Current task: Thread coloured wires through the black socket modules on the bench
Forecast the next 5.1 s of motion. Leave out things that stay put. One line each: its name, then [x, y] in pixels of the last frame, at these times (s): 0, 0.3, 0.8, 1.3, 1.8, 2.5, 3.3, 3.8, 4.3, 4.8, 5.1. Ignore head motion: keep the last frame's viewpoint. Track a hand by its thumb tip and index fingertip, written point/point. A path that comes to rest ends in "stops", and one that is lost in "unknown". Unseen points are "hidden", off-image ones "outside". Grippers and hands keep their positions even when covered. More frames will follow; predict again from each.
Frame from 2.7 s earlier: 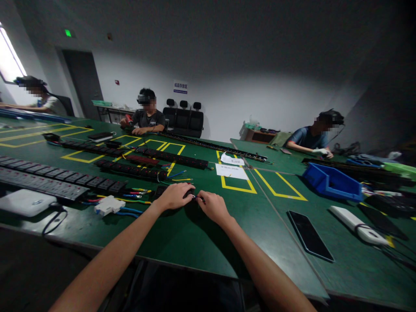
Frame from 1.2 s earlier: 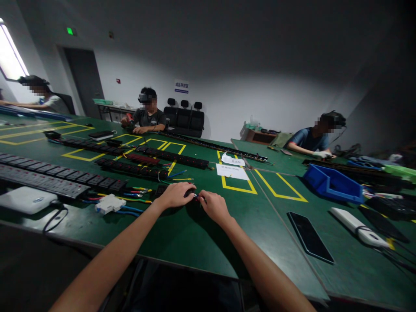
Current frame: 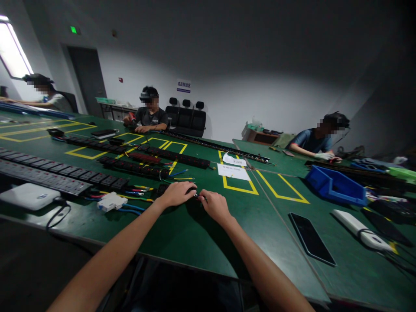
left hand: [196, 194]/[196, 188] [197, 194]/[196, 188] [196, 193]/[195, 188] [197, 193]/[196, 188] [197, 193]/[196, 188] [196, 193]/[196, 188] [198, 195]/[196, 188] [196, 201]/[196, 188] [198, 194]/[199, 180] stops
right hand: [201, 197]/[200, 198] [201, 197]/[200, 199] [201, 196]/[201, 197] [201, 197]/[201, 199] [202, 197]/[201, 199] [201, 197]/[200, 198] [207, 190]/[208, 184] [214, 190]/[211, 192] [223, 184]/[220, 184] stops

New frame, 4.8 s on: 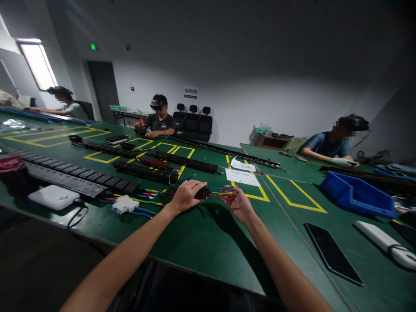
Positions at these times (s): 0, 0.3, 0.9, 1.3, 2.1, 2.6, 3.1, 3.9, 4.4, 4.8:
short black socket module with red, green and blue wires: [188, 192] [191, 191] [188, 179] [137, 170] [133, 175] [131, 170] [126, 173] stops
long black socket module with blue and yellow-green wires: [144, 172] [144, 172] [144, 172] [144, 172] [144, 172] [144, 172] [152, 174] [164, 177] [166, 180] [166, 181]
left hand: [205, 198]/[207, 184] [208, 200]/[208, 184] [199, 188]/[203, 173] [157, 174]/[158, 167] [150, 180]/[151, 174] [145, 176]/[145, 171] unknown
right hand: [231, 187]/[227, 186] [231, 189]/[229, 188] [236, 186]/[231, 190] [223, 192]/[225, 196] [220, 193]/[221, 197] [220, 193]/[220, 197] [220, 192]/[218, 197] [214, 198]/[216, 191] [218, 195]/[218, 195] [220, 197]/[220, 198]

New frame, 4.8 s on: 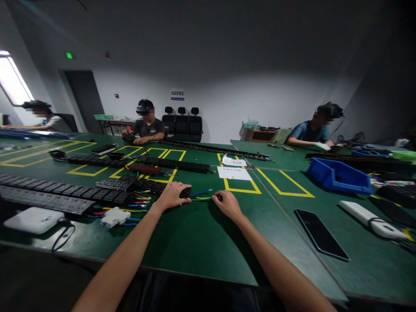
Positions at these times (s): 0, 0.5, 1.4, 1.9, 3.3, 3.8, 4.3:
left hand: [190, 197]/[189, 187] [186, 194]/[185, 185] [186, 191]/[185, 185] [188, 192]/[188, 183] [189, 193]/[187, 187] [189, 192]/[187, 187] [188, 187]/[187, 183]
right hand: [214, 196]/[214, 197] [214, 197]/[215, 200] [214, 199]/[215, 202] [214, 199]/[215, 202] [218, 193]/[224, 201] [213, 201]/[220, 206] [213, 201]/[220, 208]

